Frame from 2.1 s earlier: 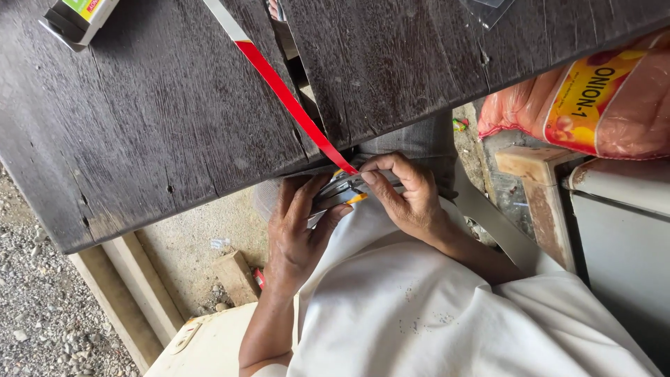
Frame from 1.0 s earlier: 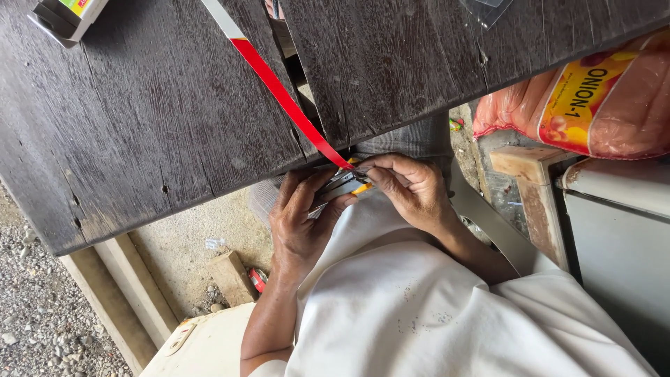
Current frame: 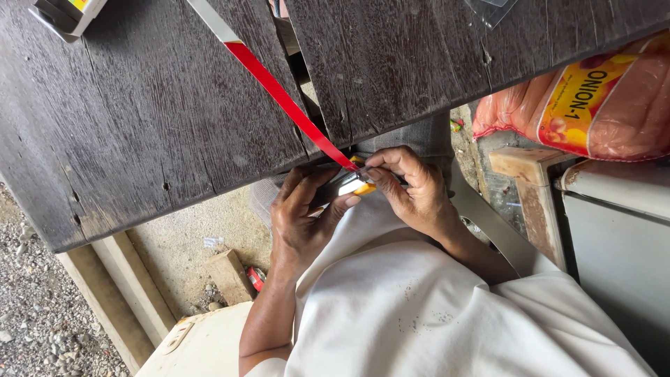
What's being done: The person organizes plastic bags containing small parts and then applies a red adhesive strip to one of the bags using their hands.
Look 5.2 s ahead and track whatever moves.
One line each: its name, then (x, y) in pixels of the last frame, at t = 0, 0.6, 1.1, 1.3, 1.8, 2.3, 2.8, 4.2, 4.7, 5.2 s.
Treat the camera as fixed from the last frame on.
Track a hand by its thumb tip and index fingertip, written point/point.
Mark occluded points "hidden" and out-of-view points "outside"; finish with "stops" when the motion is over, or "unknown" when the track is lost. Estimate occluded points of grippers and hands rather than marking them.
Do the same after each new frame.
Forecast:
red and white cardboard strip: (254, 65) (255, 64) (251, 67) (254, 64) (254, 64) (265, 60) (229, 65) (270, 84) (267, 80) (255, 77)
grey and yellow stapler: (337, 187) (306, 197) (332, 193) (338, 191) (340, 187) (338, 188) (332, 187) (118, 123) stops
small clear bag of parts: (377, 176) (360, 182) (367, 181) (371, 180) (375, 178) (378, 179) (377, 178) (362, 190) (357, 187) (361, 206)
small clear bag of parts: hidden hidden hidden hidden hidden hidden hidden hidden (243, 114) (303, 204)
left hand: (357, 194)/(336, 170) (319, 205)/(306, 181) (350, 203)/(331, 176) (355, 201)/(335, 173) (358, 194)/(339, 171) (360, 193)/(346, 178) (343, 192)/(333, 175) (464, 2)/outside (238, 170)/(249, 145) (301, 231)/(306, 223)
right hand: (371, 172)/(369, 162) (377, 170)/(374, 162) (376, 169)/(373, 163) (375, 171)/(372, 164) (375, 168)/(372, 162) (364, 200)/(356, 160) (358, 205)/(352, 161) (355, 180)/(351, 177) (356, 176)/(347, 168) (357, 194)/(345, 168)

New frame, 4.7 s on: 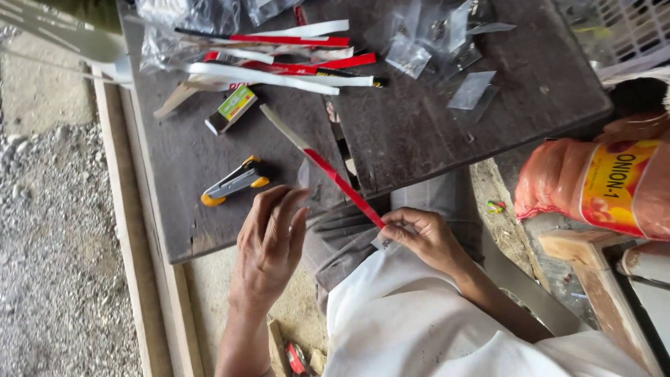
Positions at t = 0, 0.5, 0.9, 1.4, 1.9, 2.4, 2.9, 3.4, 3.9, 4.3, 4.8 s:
red and white cardboard strip: (322, 163) (315, 161) (318, 159) (328, 153) (332, 146) (375, 138) (331, 147) (344, 148) (343, 150) stops
small clear bag of parts: (384, 242) (385, 252) (392, 259) (394, 253) (391, 251) (384, 245) (386, 247) (386, 250) (381, 249) (381, 247) hidden
small clear bag of parts: (307, 176) (338, 236) (355, 227) (375, 216) (370, 233) (372, 258) (382, 239) (381, 242) stops
left hand: (299, 210)/(308, 192) (336, 256)/(339, 249) (384, 240)/(386, 216) (374, 226)/(371, 222) (361, 239)/(361, 238) (368, 245)/(366, 245) (379, 230)/(370, 223) (380, 230)/(372, 227) (378, 231)/(371, 228) (376, 232)/(369, 229) (253, 201)/(230, 185)
right hand: (384, 232)/(377, 226) (382, 244)/(373, 222) (385, 242)/(381, 234) (383, 242)/(381, 230) (385, 239)/(377, 226) (390, 239)/(386, 210) (397, 238)/(386, 230) (390, 238)/(387, 233) (383, 239)/(379, 234) (380, 235)/(382, 241) (388, 235)/(385, 241)

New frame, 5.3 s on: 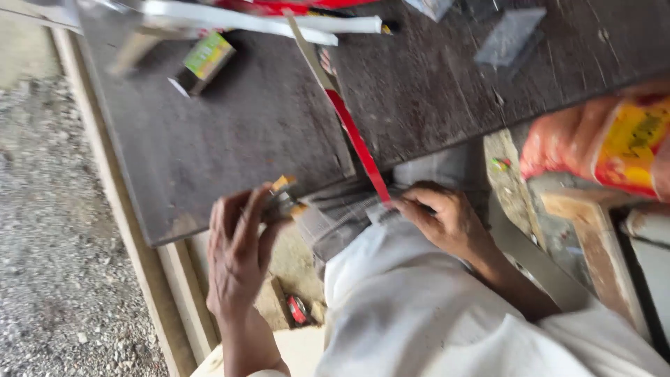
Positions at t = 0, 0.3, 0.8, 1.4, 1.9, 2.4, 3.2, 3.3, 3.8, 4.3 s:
red and white cardboard strip: (340, 107) (323, 113) (324, 115) (323, 118) (314, 126) (299, 137) (285, 147) (285, 147) (302, 135) (311, 132)
grey and yellow stapler: (270, 205) (342, 223) (367, 216) (371, 217) (370, 214) (365, 217) (359, 217) (359, 216) (332, 236) (350, 222)
small clear bag of parts: (381, 213) (384, 217) (390, 204) (393, 208) (393, 205) (392, 209) (392, 220) stops
left hand: (280, 212)/(263, 183) (352, 241)/(341, 202) (378, 232)/(367, 198) (384, 227)/(372, 202) (382, 224)/(371, 207) (379, 223)/(370, 211) (373, 217)/(370, 215) (371, 216)/(368, 213) (366, 245)/(345, 229) (375, 227)/(352, 221)

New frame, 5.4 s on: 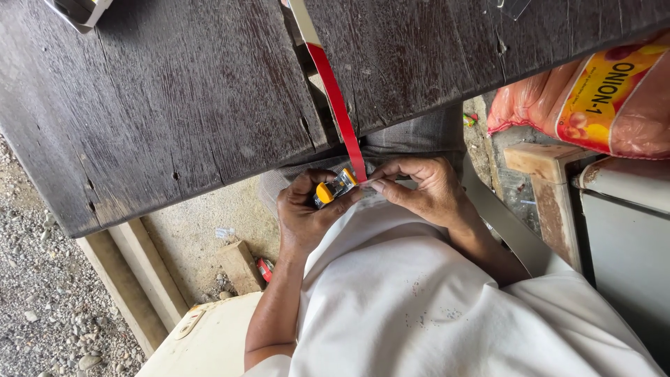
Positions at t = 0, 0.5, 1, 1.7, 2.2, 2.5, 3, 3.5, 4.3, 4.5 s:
red and white cardboard strip: (319, 59) (319, 60) (312, 60) (299, 70) (301, 72) (300, 72) (297, 78) (286, 84) (283, 90) (295, 95)
grey and yellow stapler: (333, 188) (330, 183) (316, 193) (340, 193) stops
small clear bag of parts: (368, 193) (366, 195) (363, 192) (369, 183) (370, 184) (370, 184) hidden hidden (377, 186) (384, 184)
left hand: (359, 194)/(335, 184) (357, 193)/(332, 183) (322, 202)/(315, 172) (353, 204)/(342, 174) (354, 201)/(342, 175) (356, 200)/(344, 174) (354, 195)/(343, 177) (360, 195)/(344, 176) (358, 191)/(345, 178) (361, 192)/(350, 180)
right hand: (375, 186)/(371, 177) (374, 186)/(371, 176) (376, 181)/(374, 175) (374, 184)/(370, 177) (371, 183)/(367, 175) (372, 183)/(368, 175) (372, 181)/(371, 174) (372, 177)/(370, 171) (376, 183)/(366, 161) (362, 205)/(356, 174)

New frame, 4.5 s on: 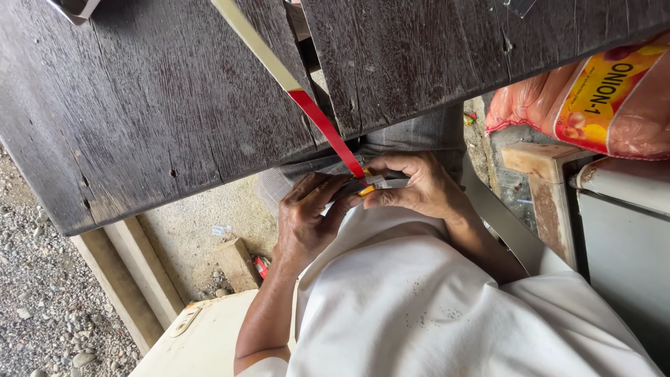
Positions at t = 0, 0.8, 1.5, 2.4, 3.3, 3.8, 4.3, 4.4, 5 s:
red and white cardboard strip: (296, 93) (276, 88) (350, 25) (337, 35) (304, 74) (297, 75) (346, 31) (328, 37) (365, 44)
grey and yellow stapler: (344, 190) (192, 189) (159, 88) stops
small clear bag of parts: (385, 184) (378, 190) (392, 195) (372, 201) (376, 199) (374, 196) (388, 186) (388, 186) (384, 177)
left hand: (363, 193)/(351, 181) (206, 199)/(180, 161) (337, 214)/(324, 178) (349, 208)/(350, 181) (333, 173)/(338, 144) outside (371, 198)/(355, 214) (359, 188)/(345, 203) (404, 145)/(391, 144)
right hand: (364, 205)/(357, 174) (371, 182)/(369, 171) (399, 171)/(389, 166) (383, 163)/(374, 174) (364, 179)/(359, 171) (361, 181)/(356, 171) (383, 155)/(380, 148) (378, 159)/(371, 151) (378, 159)/(375, 139)

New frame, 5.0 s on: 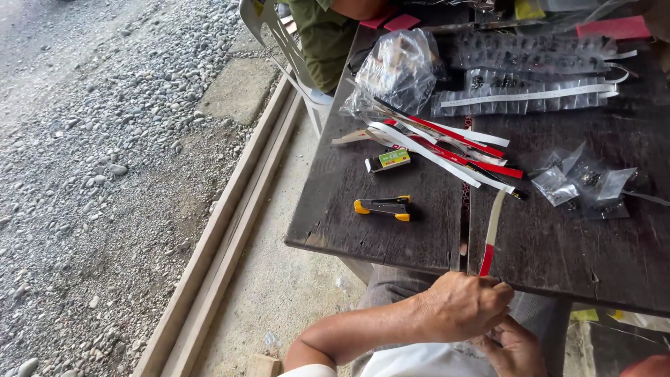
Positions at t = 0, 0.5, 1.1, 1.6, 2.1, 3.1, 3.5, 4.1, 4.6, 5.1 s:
red and white cardboard strip: (489, 251) (493, 228) (483, 229) (479, 234) (474, 239) (484, 245) (459, 243) (459, 247) (454, 251) (442, 244)
small clear bag of parts: hidden hidden (445, 345) (452, 331) (452, 325) (438, 313) (467, 335) stops
left hand: (505, 306)/(495, 303) (484, 310)/(489, 304) (440, 318)/(444, 315) (445, 322)/(444, 319) (459, 330)/(456, 316) (422, 307)/(426, 306) (455, 328)/(454, 321) (468, 327)/(464, 323) (475, 326)/(467, 321) (469, 322)/(458, 321)
right hand: (471, 335)/(473, 319) (487, 321)/(480, 306) (479, 325)/(477, 306) (480, 327)/(464, 313) (470, 332)/(462, 322) (474, 330)/(466, 311) (478, 337)/(475, 319) (487, 337)/(475, 323) (477, 338)/(472, 330) (474, 335)/(470, 334)

